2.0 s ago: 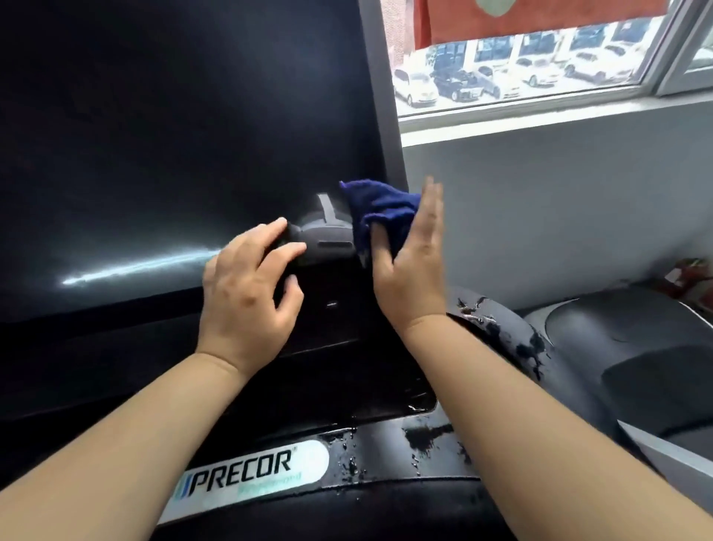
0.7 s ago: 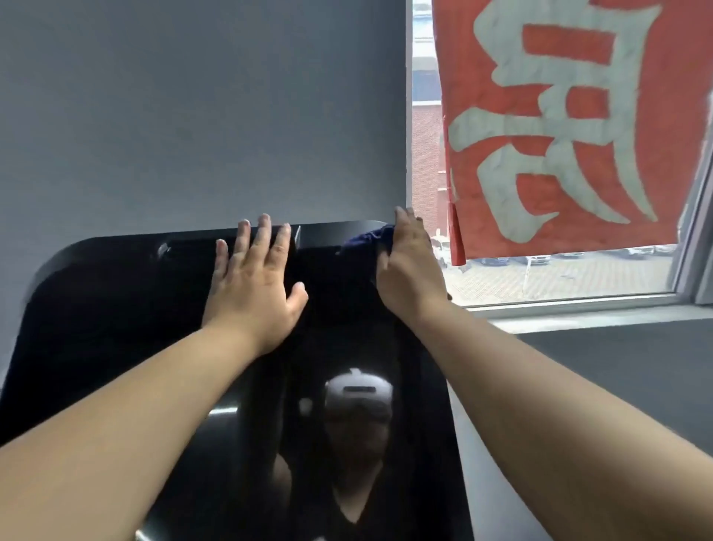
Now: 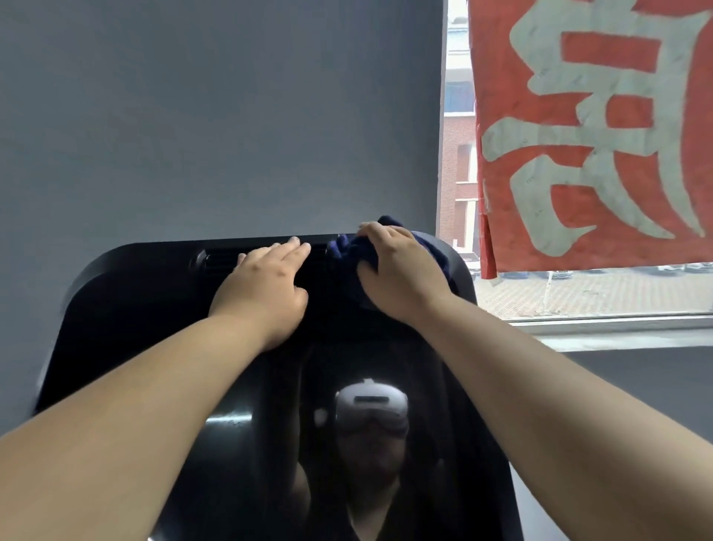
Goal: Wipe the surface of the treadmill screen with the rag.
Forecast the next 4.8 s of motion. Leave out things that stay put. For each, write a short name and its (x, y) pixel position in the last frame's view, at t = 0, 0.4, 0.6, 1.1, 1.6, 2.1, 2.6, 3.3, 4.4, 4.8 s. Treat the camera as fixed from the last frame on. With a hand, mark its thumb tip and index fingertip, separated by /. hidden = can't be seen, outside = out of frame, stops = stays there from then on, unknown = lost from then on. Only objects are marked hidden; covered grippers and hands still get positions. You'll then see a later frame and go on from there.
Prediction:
blue rag: (362, 254) (373, 243) (353, 262) (312, 233) (249, 246) (270, 245) (87, 296) outside (182, 249) (211, 246)
left hand: (295, 281)/(305, 234) (289, 284)/(306, 233) (308, 275)/(310, 207) (292, 228)/(308, 217) (255, 235)/(256, 228) (259, 229)/(265, 226) (93, 316)/(67, 281) outside (198, 235)/(172, 254) (217, 229)/(200, 254)
right hand: (362, 257)/(359, 240) (377, 243)/(381, 223) (347, 233)/(343, 205) (398, 225)/(387, 225) (379, 236)/(373, 229) (378, 237)/(374, 229) (236, 279)/(226, 240) (20, 388)/(18, 365) (243, 232)/(260, 237) (242, 232)/(256, 235)

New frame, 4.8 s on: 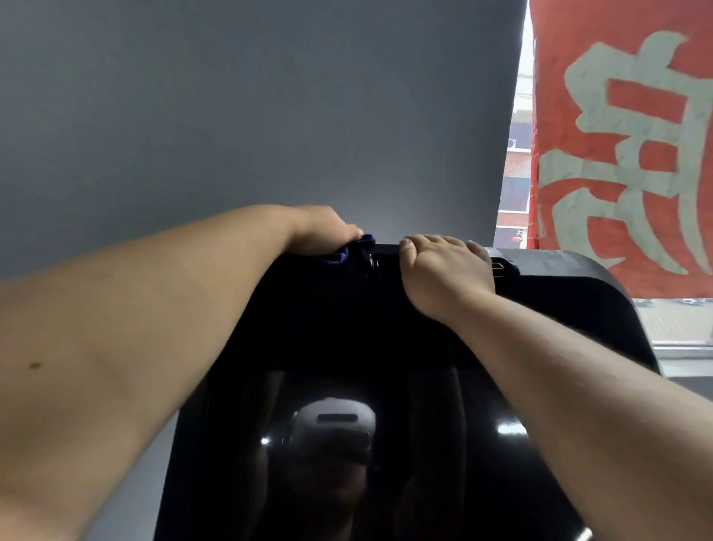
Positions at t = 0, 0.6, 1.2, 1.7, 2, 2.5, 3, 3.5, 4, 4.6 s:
blue rag: (349, 250) (224, 286) (221, 271) (201, 356) (194, 393) (196, 415) (175, 471) outside outside outside
left hand: (359, 232)/(334, 258) (212, 264)/(222, 300) (211, 263)/(228, 291) (178, 340)/(216, 342) (173, 383)/(212, 392) (165, 416)/(206, 413) (134, 479)/(181, 447) outside outside outside
right hand: (408, 237)/(401, 242) (343, 239)/(337, 244) (228, 266)/(233, 241) (192, 307)/(199, 270) (195, 332)/(194, 288) (186, 409)/(177, 356) (163, 486)/(160, 426) (153, 524)/(157, 462) outside outside

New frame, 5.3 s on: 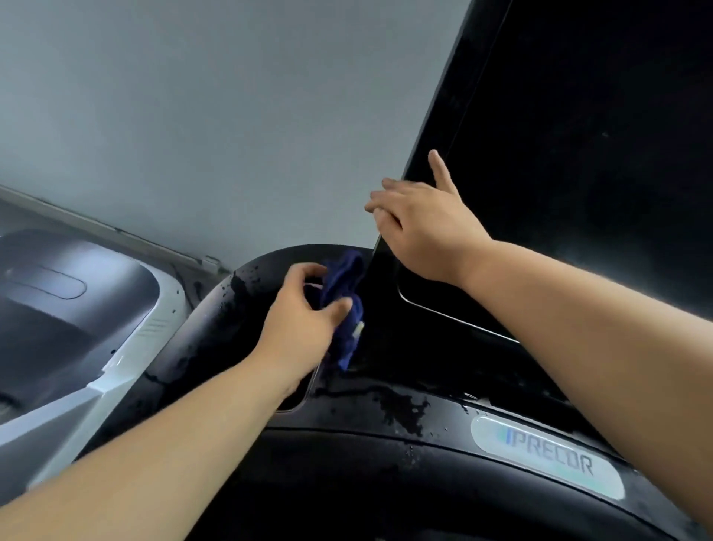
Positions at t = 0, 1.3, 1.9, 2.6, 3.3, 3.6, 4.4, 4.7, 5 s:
blue rag: (342, 301) (415, 363) (357, 332) (458, 370) (544, 407) (660, 462) outside outside outside
left hand: (343, 296)/(335, 270) (319, 362)/(351, 359) (320, 354)/(344, 342) (407, 358)/(435, 356) (493, 385)/(509, 391) (558, 407)/(570, 410) outside outside outside
right hand: (382, 202)/(370, 206) (431, 366)/(420, 335) (379, 369)/(356, 335) (484, 390)/(472, 361) (578, 426)/(562, 406) (686, 467)/(697, 446) outside outside outside

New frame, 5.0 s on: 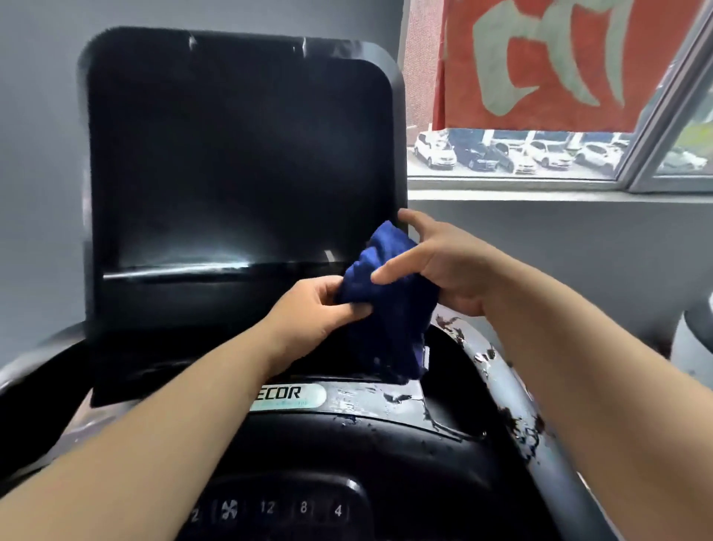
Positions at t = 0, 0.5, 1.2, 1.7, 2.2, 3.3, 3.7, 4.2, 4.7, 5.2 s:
blue rag: (389, 301) (361, 309) (355, 357) (313, 356) (286, 375) (414, 347) (414, 318) (412, 287) (409, 251) (399, 260)
left hand: (371, 309)/(377, 292) (349, 266)/(365, 263) (295, 321)/(309, 315) (286, 321)/(310, 313) (286, 322)/(312, 316) (360, 314)/(374, 303) (365, 301)/(373, 277) (362, 304)/(375, 277) (398, 206)/(411, 165) (400, 204)/(409, 153)
right hand: (371, 283)/(378, 225) (382, 297)/(355, 282) (344, 363)/(351, 361) (306, 371)/(308, 353) (276, 381)/(277, 360) (418, 345)/(413, 344) (413, 320)/(402, 317) (412, 281)/(391, 292) (412, 245)/(393, 252) (401, 247)/(384, 261)

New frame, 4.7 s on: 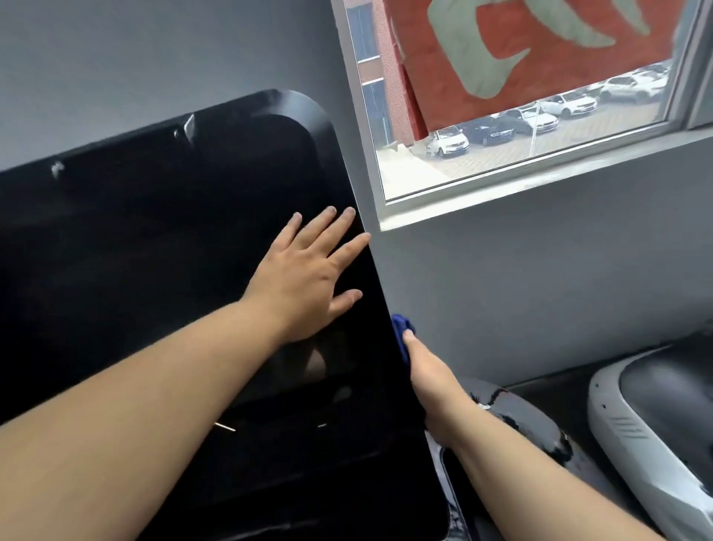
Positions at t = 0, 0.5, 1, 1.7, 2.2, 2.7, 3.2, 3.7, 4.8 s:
blue rag: (400, 335) (396, 340) (389, 310) (409, 372) (415, 404) (394, 318) (347, 166) (305, 99) (197, 110)
left hand: (361, 292)/(365, 228) (363, 285)/(359, 211) (361, 288)/(360, 213) (382, 325)/(366, 231) (383, 326)/(364, 236) (380, 316)/(365, 238) (322, 198)/(305, 121) (237, 121)/(238, 93) (173, 99)/(162, 128)
right hand: (401, 329)/(381, 339) (393, 324)/(378, 343) (385, 298)/(372, 316) (405, 367)/(394, 378) (420, 398)/(405, 382) (401, 316)/(384, 305) (346, 154)/(328, 152) (304, 86)/(288, 108) (238, 67)/(241, 91)

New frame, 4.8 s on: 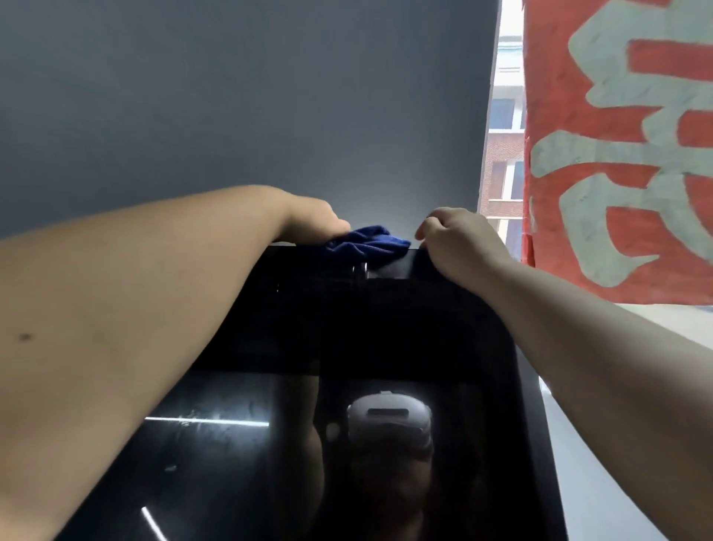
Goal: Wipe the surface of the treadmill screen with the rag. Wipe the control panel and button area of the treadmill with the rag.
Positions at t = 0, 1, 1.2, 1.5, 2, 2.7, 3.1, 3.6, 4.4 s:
blue rag: (369, 244) (197, 263) (122, 335) (46, 467) outside hidden hidden hidden hidden
left hand: (351, 228)/(328, 251) (168, 237)/(188, 248) (106, 257)/(141, 298) outside/(51, 412) outside unknown
right hand: (434, 221)/(421, 239) (267, 312)/(238, 227) (128, 365)/(113, 311) (74, 437)/(108, 426) outside unknown

